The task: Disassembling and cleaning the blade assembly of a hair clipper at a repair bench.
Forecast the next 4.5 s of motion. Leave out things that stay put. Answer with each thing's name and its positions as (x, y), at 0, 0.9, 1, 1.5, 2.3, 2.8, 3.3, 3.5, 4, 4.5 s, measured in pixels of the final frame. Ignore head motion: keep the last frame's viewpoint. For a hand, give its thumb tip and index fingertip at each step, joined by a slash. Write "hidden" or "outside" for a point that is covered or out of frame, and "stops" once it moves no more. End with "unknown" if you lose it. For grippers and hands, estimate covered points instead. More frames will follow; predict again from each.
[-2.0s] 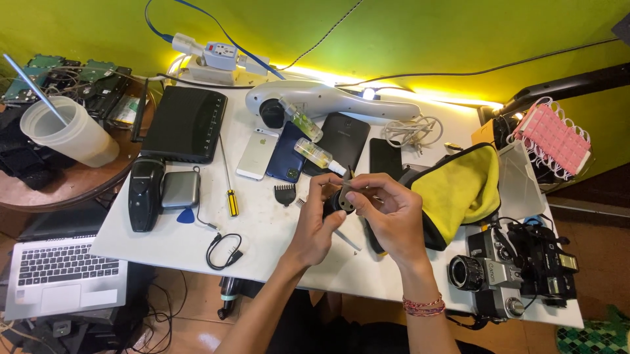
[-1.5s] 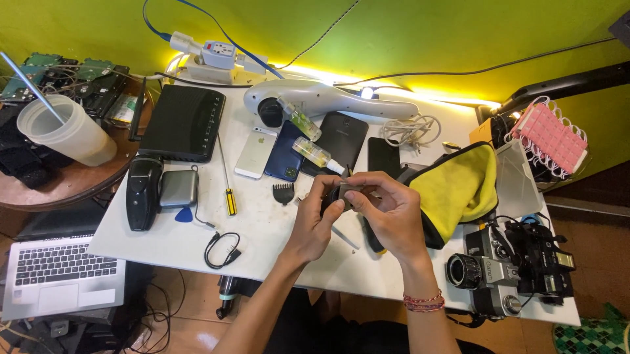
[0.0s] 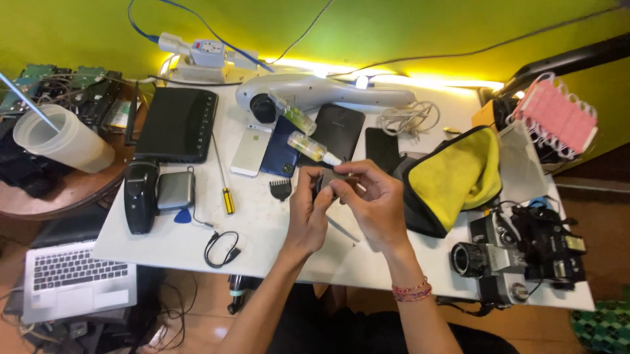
gray hair clipper body: (319, 190) (336, 187) (334, 190) (331, 194) (325, 199) (323, 206) (324, 203) (324, 202) (326, 201) (318, 198)
metal clipper blade assembly: (332, 178) (351, 175) (349, 177) (343, 186) (341, 192) (336, 200) (338, 195) (338, 194) (341, 193) (332, 190)
left hand: (326, 184)/(332, 182) (348, 180)/(343, 175) (346, 181)/(345, 177) (341, 186)/(342, 182) (333, 191)/(334, 187) (334, 200)/(336, 191) (335, 197)/(335, 196) (336, 195)/(336, 193) (335, 195)/(332, 196) (329, 189)/(325, 189)
right hand: (331, 183)/(336, 168) (351, 177)/(354, 169) (349, 180)/(351, 168) (345, 189)/(345, 175) (349, 192)/(346, 180) (342, 199)/(342, 187) (348, 197)/(349, 184) (348, 195)/(349, 184) (351, 192)/(352, 180) (340, 191)/(344, 176)

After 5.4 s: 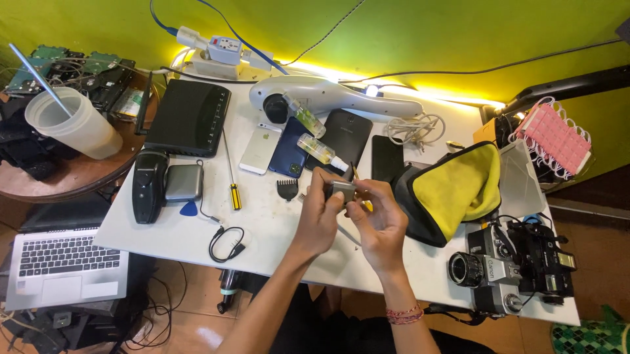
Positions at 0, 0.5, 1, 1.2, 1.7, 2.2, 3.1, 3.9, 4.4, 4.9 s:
gray hair clipper body: (332, 198) (359, 208) (351, 200) (352, 200) (360, 195) (362, 201) (360, 204) (352, 206) (355, 213) (375, 215)
metal clipper blade assembly: (344, 190) (375, 195) (363, 183) (365, 182) (375, 179) (389, 178) (377, 188) (360, 185) (367, 187) (378, 190)
left hand: (339, 189)/(342, 190) (379, 205)/(371, 197) (363, 196)/(357, 187) (371, 195)/(361, 185) (367, 196)/(366, 178) (376, 207)/(375, 180) (379, 200)/(377, 175) (349, 188)/(361, 168) (360, 193)/(372, 171) (377, 199)/(384, 171)
right hand: (349, 203)/(358, 180) (375, 220)/(384, 195) (349, 210)/(370, 188) (348, 209)/(373, 185) (362, 200)/(384, 180) (375, 202)/(394, 181) (370, 206)/(388, 187) (346, 209)/(367, 190) (370, 207)/(376, 192) (385, 206)/(386, 191)

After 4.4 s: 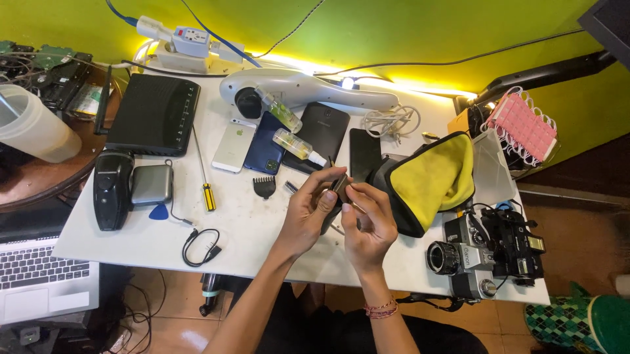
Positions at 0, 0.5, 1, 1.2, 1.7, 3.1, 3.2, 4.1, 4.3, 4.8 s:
gray hair clipper body: (330, 210) (350, 212) (351, 213) (354, 213) (349, 208) (342, 221) (344, 226) (335, 237) (334, 237) (338, 240)
metal clipper blade assembly: (341, 184) (352, 186) (349, 188) (356, 186) (358, 184) (370, 182) (370, 188) (356, 190) (355, 190) (362, 199)
left hand: (334, 190)/(345, 167) (351, 195)/(358, 167) (355, 201)/(354, 169) (362, 201)/(356, 167) (368, 198)/(356, 165) (362, 205)/(357, 182) (363, 209)/(359, 189) (349, 217)/(356, 193) (348, 217)/(355, 193) (354, 221)/(353, 193)
right hand: (345, 203)/(350, 189) (360, 202)/(360, 187) (356, 203)/(358, 187) (363, 200)/(363, 184) (354, 206)/(367, 182) (373, 208)/(375, 182) (388, 199)/(371, 184) (371, 204)/(364, 191) (369, 204)/(362, 189) (376, 208)/(366, 195)

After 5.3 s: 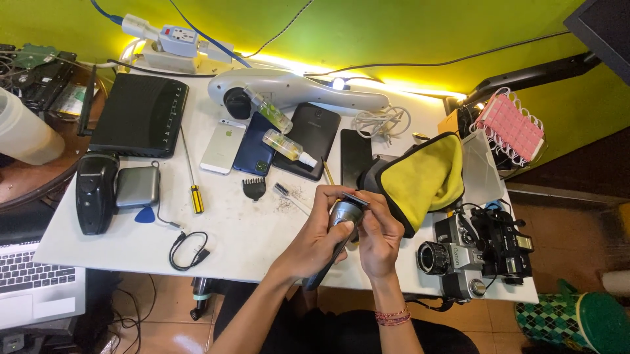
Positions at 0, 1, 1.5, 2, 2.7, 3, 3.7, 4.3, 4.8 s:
gray hair clipper body: (333, 242) (311, 229) (296, 208) (288, 212) (306, 222) (319, 231) (318, 241) (322, 248) (314, 261)
metal clipper blade assembly: (355, 200) (323, 184) (305, 181) (291, 179) (296, 188) (318, 201) (323, 224) (325, 236) (311, 233)
left hand: (348, 225)/(351, 197) (320, 203)/(327, 178) (302, 204)/(312, 171) (295, 187)/(294, 163) (301, 189)/(307, 181) (326, 204)/(335, 189) (333, 226)/(342, 210) (328, 238)/(337, 222) (317, 228)/(326, 212)
right hand: (369, 212)/(358, 195) (308, 223)/(332, 181) (294, 207)/(319, 179) (275, 203)/(301, 183) (291, 213)/(309, 203) (303, 220)/(324, 217) (341, 233)/(334, 202) (345, 228)/(315, 225) (325, 248)/(299, 246)

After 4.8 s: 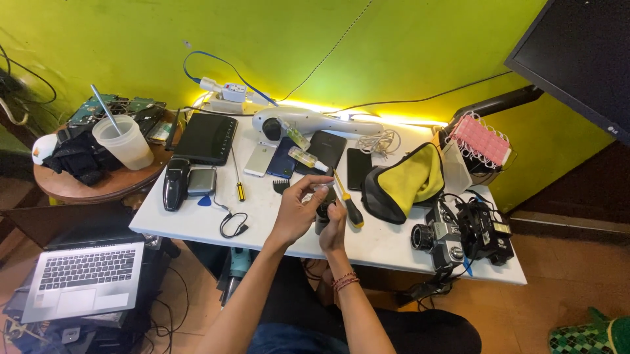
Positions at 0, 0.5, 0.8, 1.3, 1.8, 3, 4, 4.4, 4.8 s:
left hand: (325, 183)/(330, 174) (320, 183)/(327, 175) (327, 187)/(331, 179) (332, 191)/(335, 181) (333, 193)/(334, 182) (332, 195)/(333, 184) (335, 197)/(336, 186) (334, 197)/(336, 185) (327, 191)/(335, 186)
right hand: (330, 198)/(314, 206) (331, 199)/(313, 202) (337, 200)/(318, 203) (337, 200)/(312, 193) (341, 199)/(310, 197) (341, 201)/(316, 199) (341, 200)/(318, 204) (328, 204)/(317, 208) (333, 206)/(322, 213)

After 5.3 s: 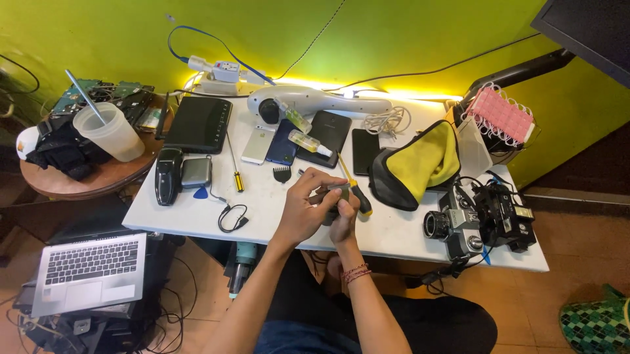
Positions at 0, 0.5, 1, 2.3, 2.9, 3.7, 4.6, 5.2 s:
left hand: (340, 189)/(345, 177) (340, 190)/(346, 179) (338, 187)/(343, 175) (345, 188)/(342, 185) (345, 189)/(342, 187) (350, 194)/(357, 199) (350, 188)/(359, 194) (344, 183)/(356, 189)
right hand: (340, 194)/(329, 204) (339, 196)/(325, 206) (338, 193)/(326, 209) (344, 194)/(333, 206) (343, 195)/(328, 203) (347, 197)/(331, 192) stops

